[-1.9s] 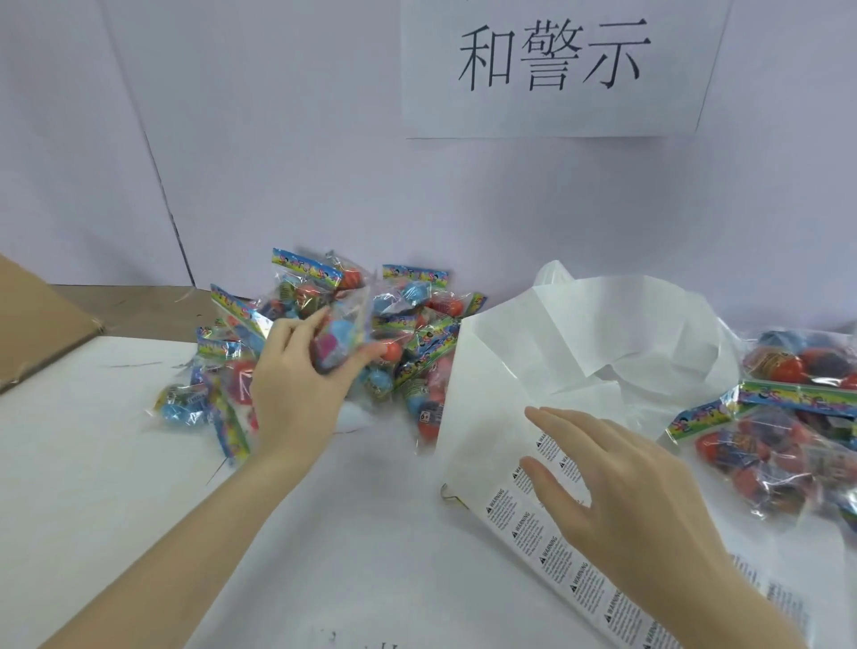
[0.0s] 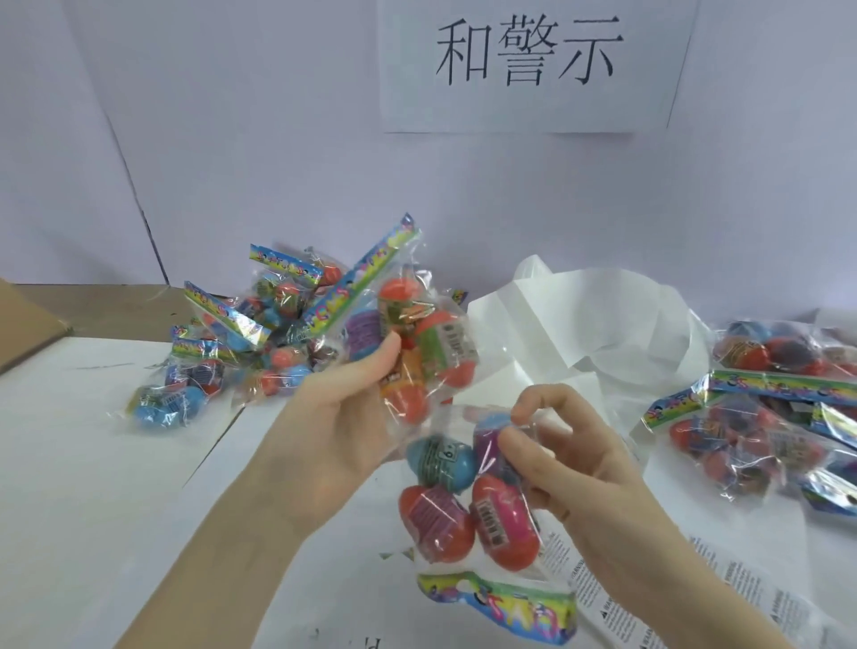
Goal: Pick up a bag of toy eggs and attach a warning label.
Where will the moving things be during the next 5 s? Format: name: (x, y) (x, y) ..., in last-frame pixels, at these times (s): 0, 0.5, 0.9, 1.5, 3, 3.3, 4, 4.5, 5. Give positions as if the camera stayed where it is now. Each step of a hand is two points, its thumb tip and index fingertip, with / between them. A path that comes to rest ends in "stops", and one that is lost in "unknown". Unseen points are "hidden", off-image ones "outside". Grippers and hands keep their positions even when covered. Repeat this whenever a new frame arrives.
bag of toy eggs, three red and one blue: (402, 335) (385, 368) (301, 293) (526, 347) (561, 404) (501, 346) (487, 338) (475, 364) (469, 362)
bag of toy eggs, two red and two blue: (479, 515) (465, 521) (323, 438) stops
left hand: (414, 342)/(443, 333) (403, 371)/(424, 369) (333, 306)/(311, 282) (547, 395)/(529, 375) (565, 452)/(546, 431) (500, 384)/(509, 397) (512, 394)/(533, 386) (528, 407)/(528, 388) (509, 410)/(512, 387)
right hand: (508, 450)/(514, 437) (491, 436)/(495, 488) (493, 424)/(483, 469) (536, 416)/(535, 390) (601, 367)/(565, 373) (546, 425)/(541, 371) (523, 423)/(518, 389) (571, 388)/(565, 369) (566, 407)/(555, 378)

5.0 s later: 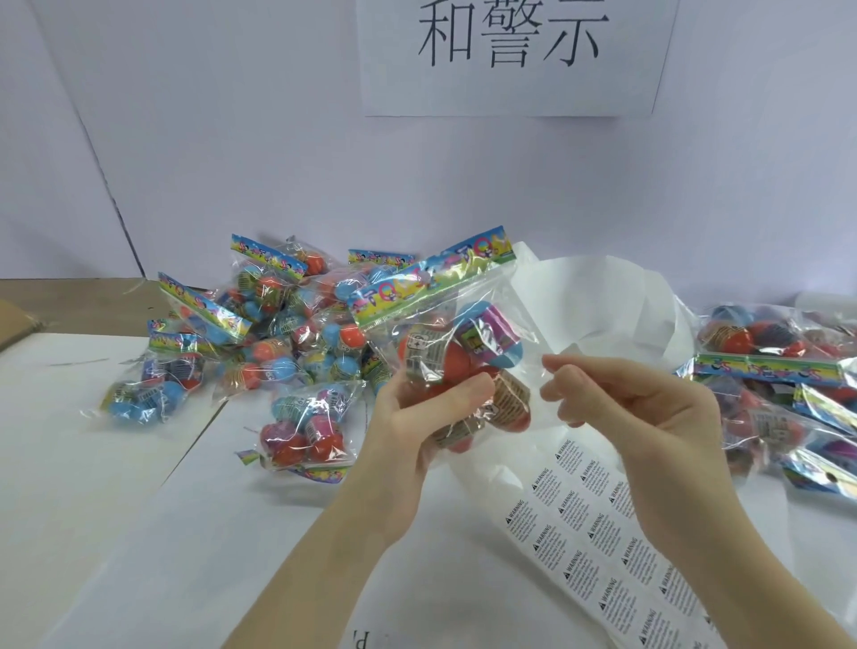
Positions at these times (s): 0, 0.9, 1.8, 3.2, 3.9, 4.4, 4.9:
bag of toy eggs, three red and one blue: (455, 348) (504, 339) (461, 355) (447, 341) stops
left hand: (496, 395)/(499, 373) (490, 363)/(477, 344) (533, 423)/(509, 374) (519, 394)/(478, 341) (505, 396)/(474, 339) (516, 403)/(480, 345) (509, 397)/(479, 353)
right hand: (555, 391)/(543, 362) (567, 360)/(582, 343) (549, 374)/(534, 352) (514, 396)/(522, 400) (520, 404)/(523, 407) (523, 407)/(531, 408) (539, 393)/(534, 403)

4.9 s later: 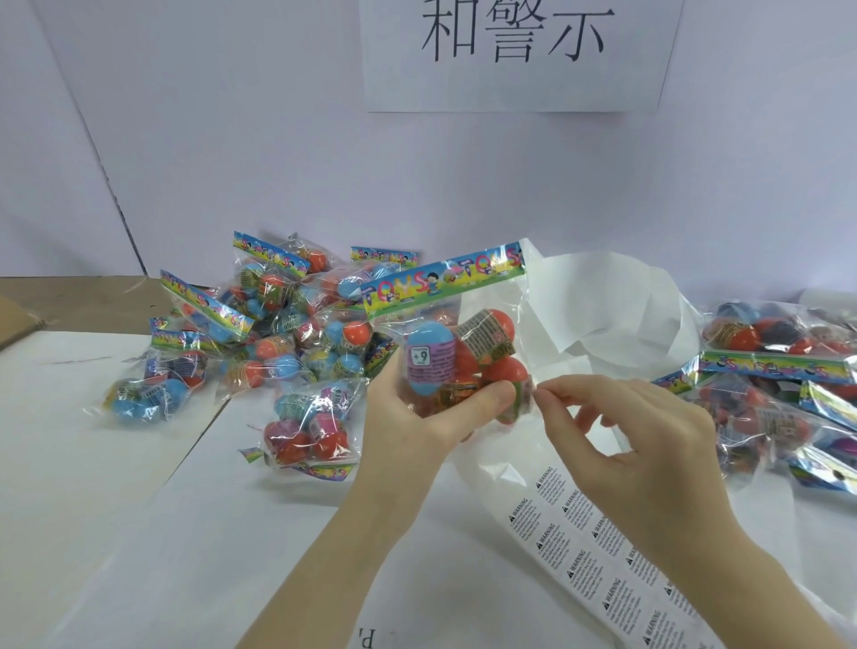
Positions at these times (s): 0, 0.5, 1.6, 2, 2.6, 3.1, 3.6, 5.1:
bag of toy eggs, three red and one blue: (455, 341) (456, 355) (455, 352) (448, 345) (461, 345) (461, 345) (461, 351) (468, 362)
left hand: (515, 394)/(485, 350) (521, 404)/(482, 360) (513, 396)/(488, 352) (527, 398)/(485, 351) (521, 403)/(486, 349) (525, 401)/(492, 348) (516, 399)/(495, 360) (518, 419)/(509, 381)
right hand: (546, 390)/(540, 400) (562, 375)/(559, 385) (527, 399)/(527, 384) (527, 405)/(523, 394) (525, 417)/(532, 407) (522, 402)/(528, 426) (539, 373)/(551, 394) (537, 402)/(553, 422)

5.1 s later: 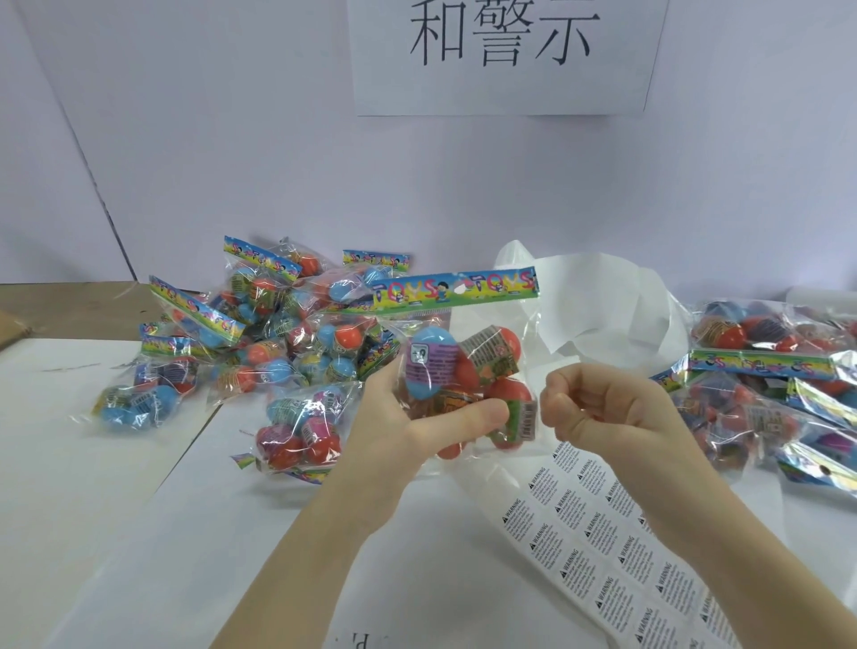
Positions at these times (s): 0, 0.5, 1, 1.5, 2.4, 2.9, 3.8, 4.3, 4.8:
bag of toy eggs, three red and one blue: (458, 364) (459, 360) (463, 363) (425, 343) (398, 338) (386, 339) (366, 351) (456, 363) (600, 308)
long white sheet of warning labels: (552, 482) (552, 482) (552, 482) (552, 482) (539, 438) (533, 439) (499, 452) stops
small warning label sticker: hidden hidden hidden (566, 456) (557, 403) (550, 409) (524, 429) (555, 335) (732, 312)
left hand: (509, 420)/(499, 383) (517, 431)/(505, 390) (521, 419)/(511, 393) (463, 371)/(470, 346) (453, 363)/(444, 335) (439, 358)/(437, 341) (412, 345)/(389, 332) (521, 399)/(482, 394) (471, 351)/(473, 338)
right hand: (527, 403)/(544, 422) (539, 421)/(517, 436) (540, 393)/(509, 418) (536, 450)/(552, 407) (566, 400)/(557, 363) (545, 410)/(555, 368) (520, 409)/(530, 418) (516, 431)/(559, 337) (578, 360)/(672, 317)

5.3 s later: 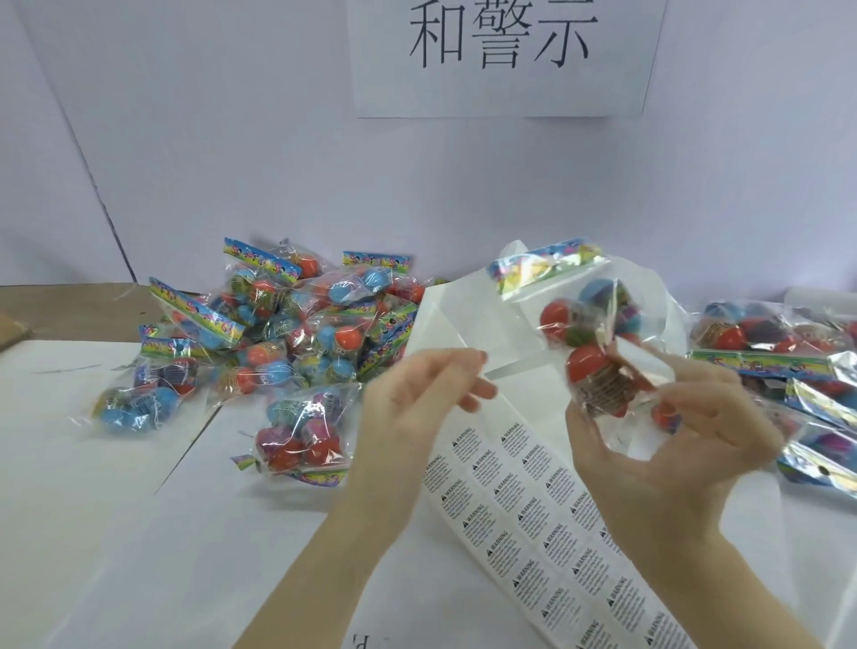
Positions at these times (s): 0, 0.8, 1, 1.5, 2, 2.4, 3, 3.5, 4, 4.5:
bag of toy eggs, three red and one blue: (587, 332) (445, 326) (443, 327) (454, 345) (455, 344) (458, 344) (461, 347) (465, 355) (471, 357) (645, 249)
small warning label sticker: (643, 361) (655, 327) (621, 336) (536, 398) (526, 398) (527, 396) (520, 401) (517, 407) (527, 403) hidden
left hand: (479, 354)/(495, 368) (459, 358)/(469, 350) (472, 381)/(466, 357) (492, 403)/(475, 387) (501, 404)/(488, 381) (513, 402)/(487, 375) (513, 406)/(497, 377) (528, 422)/(496, 383) (545, 431)/(497, 382) (468, 354)/(447, 331)
right hand: (583, 379)/(678, 355) (612, 384)/(697, 348) (612, 382)/(656, 347) (527, 407)/(548, 398) (513, 407)/(537, 395) (503, 405)/(538, 393) (522, 387)/(486, 396) (531, 395)/(492, 394) (522, 417)/(486, 397) (642, 339)/(637, 324)

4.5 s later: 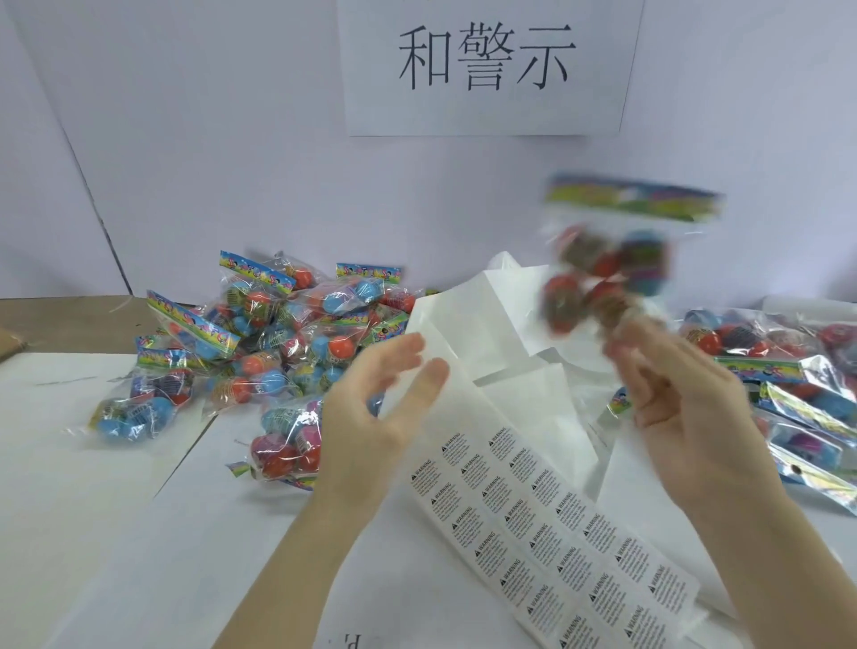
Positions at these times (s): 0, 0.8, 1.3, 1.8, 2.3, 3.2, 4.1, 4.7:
bag of toy eggs, two red and two blue: (289, 442) (354, 335) (495, 366) (453, 371) (451, 366) (469, 373) (530, 350) (525, 351)
left hand: (454, 361)/(434, 339) (363, 354)/(330, 304) (473, 385)/(436, 346) (507, 390)/(502, 372) (497, 398)/(484, 363) (506, 411)/(500, 376) (477, 384)/(488, 371) (470, 378)/(477, 392)
right hand: (615, 345)/(611, 331) (509, 377)/(513, 356) (543, 397)/(520, 368) (531, 382)/(517, 351) (535, 375)/(532, 355) (541, 365)/(532, 354) (550, 374)/(529, 366) (546, 375)/(527, 368)

